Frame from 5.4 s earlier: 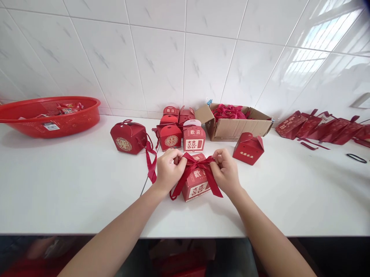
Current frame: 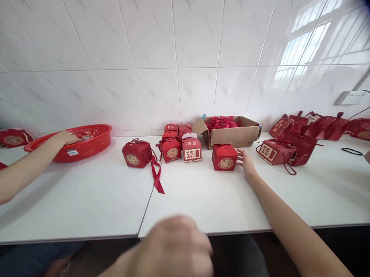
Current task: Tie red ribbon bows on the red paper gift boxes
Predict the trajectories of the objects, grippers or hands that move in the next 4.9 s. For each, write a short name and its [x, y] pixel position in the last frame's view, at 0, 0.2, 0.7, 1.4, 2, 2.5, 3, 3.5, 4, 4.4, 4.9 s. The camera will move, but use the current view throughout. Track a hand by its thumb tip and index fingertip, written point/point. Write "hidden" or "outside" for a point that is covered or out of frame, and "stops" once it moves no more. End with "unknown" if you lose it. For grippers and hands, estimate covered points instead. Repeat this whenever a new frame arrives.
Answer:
red gift box with gold emblem: [224, 158] [225, 157] [206, 172] [189, 171] [189, 171] [187, 168] [182, 169] [187, 170] stops
red satin ribbon: [156, 172] [157, 172] [158, 171] [179, 143] [228, 136] [222, 170] [217, 175] [219, 174] [217, 178] [214, 175] [199, 152]
left hand: [178, 226]/[190, 232] [159, 175]/[163, 173] [162, 176]/[161, 177] [179, 133]/[180, 134] [154, 128]/[151, 121] [193, 171]/[189, 158] [185, 170]/[183, 160] [192, 162]/[186, 159] [188, 162]/[186, 162] [187, 154]/[188, 155] [187, 152]/[179, 150]
right hand: [244, 149]/[236, 149] [239, 150]/[237, 145] [217, 162]/[211, 155] [185, 142]/[180, 138] unknown

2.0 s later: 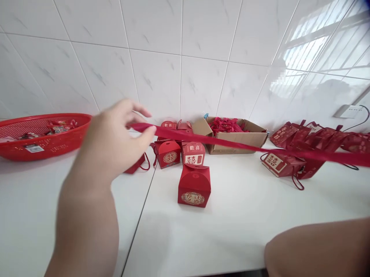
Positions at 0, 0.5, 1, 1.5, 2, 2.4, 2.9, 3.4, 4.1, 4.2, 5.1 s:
red gift box with gold emblem: [194, 187] [192, 181] [185, 183] [191, 185] [190, 185] [190, 184] [190, 185] [193, 187] stops
red satin ribbon: [249, 147] [250, 200] [227, 191] [230, 190] [227, 195] [223, 191] [212, 165] [208, 180] stops
left hand: [155, 131]/[150, 120] [200, 188]/[192, 167] [190, 187]/[186, 170] [199, 176]/[190, 170] [192, 174]/[190, 174] [192, 165]/[193, 165] [194, 163]/[182, 158] [183, 170]/[178, 164] [185, 169]/[181, 168] [183, 168]/[181, 166] [181, 165]/[176, 165]

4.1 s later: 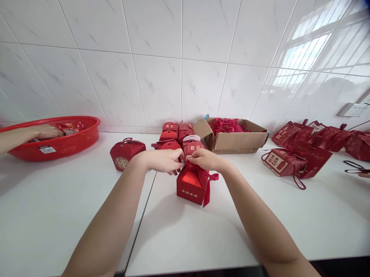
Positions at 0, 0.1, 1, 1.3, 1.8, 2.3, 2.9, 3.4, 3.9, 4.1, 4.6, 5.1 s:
red satin ribbon: [206, 178] [206, 178] [206, 179] [206, 178] [188, 166] [185, 162] [185, 165] [184, 165] [185, 166] [186, 164] [187, 160] [184, 163]
left hand: [185, 168]/[182, 167] [183, 167]/[181, 165] [182, 164]/[177, 164] [179, 157]/[174, 158] [165, 121]/[166, 125] [151, 108]/[150, 111] [149, 117]/[152, 104] [153, 113]/[151, 104] [154, 107]/[150, 103] [154, 105]/[152, 103] [176, 97]/[169, 92] [182, 97]/[175, 100]
right hand: [188, 161]/[201, 162] [190, 161]/[201, 162] [189, 163]/[199, 162] [187, 159]/[200, 160] [207, 171]/[204, 161] [205, 180]/[202, 175] [217, 152]/[228, 157] [231, 134]/[223, 132] [231, 123]/[227, 131] [231, 119]/[229, 131] [218, 107]/[211, 115] [221, 107]/[212, 118]

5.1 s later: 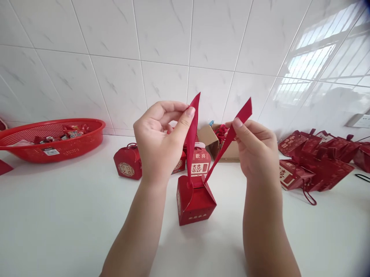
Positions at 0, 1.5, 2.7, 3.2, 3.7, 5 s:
red gift box with gold emblem: [195, 202] [206, 206] stops
red satin ribbon: [197, 179] [213, 184] [227, 158] [224, 144] [213, 157] [217, 142]
left hand: [198, 110]/[189, 113] [199, 110]/[193, 109] [227, 133]/[223, 135] [224, 157]/[220, 143] [215, 146]/[216, 136] [214, 135]/[210, 140]
right hand: [236, 121]/[225, 131] [244, 123]/[233, 129] [229, 128]/[221, 142] [233, 134]/[220, 142] [216, 159]/[224, 175] [227, 135]/[223, 135]

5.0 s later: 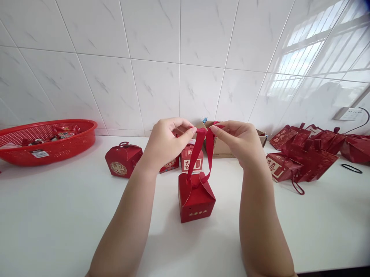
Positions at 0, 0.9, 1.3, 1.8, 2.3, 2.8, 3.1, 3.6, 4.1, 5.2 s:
red gift box with gold emblem: [196, 199] [196, 199] [197, 196] [190, 202] [191, 196] [189, 204] [191, 202] [194, 211] [194, 214] [194, 211]
red satin ribbon: [203, 136] [197, 150] [194, 175] [190, 181] [190, 176] [192, 188] [198, 188] [205, 194] [202, 187] [191, 189]
left hand: [199, 129]/[197, 135] [174, 141]/[172, 144] [125, 171]/[122, 171] [119, 170]/[116, 169] [130, 157]/[124, 157] [177, 178]/[177, 175] [192, 184]/[194, 182] [194, 195]/[197, 196] [200, 194]/[197, 189] [176, 185]/[179, 176]
right hand: [212, 128]/[209, 129] [227, 146]/[236, 156] [257, 174]/[267, 182] [265, 180]/[273, 190] [290, 194]/[298, 205] [229, 182]/[227, 179] [202, 189]/[205, 186] [213, 196]/[220, 192] [208, 187]/[208, 179] [195, 190]/[193, 191]

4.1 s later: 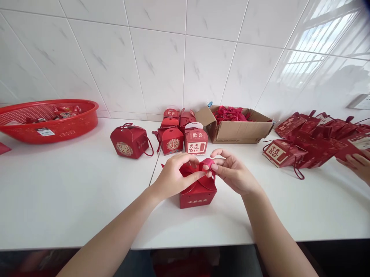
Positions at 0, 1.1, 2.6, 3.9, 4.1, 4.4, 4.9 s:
red satin ribbon: [206, 165] [195, 168] [202, 162] [199, 167] [199, 166] [198, 165] [197, 163]
left hand: [204, 172]/[201, 168] [181, 163]/[183, 156] [199, 165]/[194, 168] [196, 169]/[197, 160] [196, 166]/[196, 158] [192, 165]/[195, 156] [191, 163]/[190, 161]
right hand: [213, 165]/[212, 157] [199, 168]/[197, 170] [200, 166]/[203, 167] [201, 169]/[194, 163] [203, 168]/[198, 160] [202, 166]/[202, 166] [202, 163]/[201, 163]

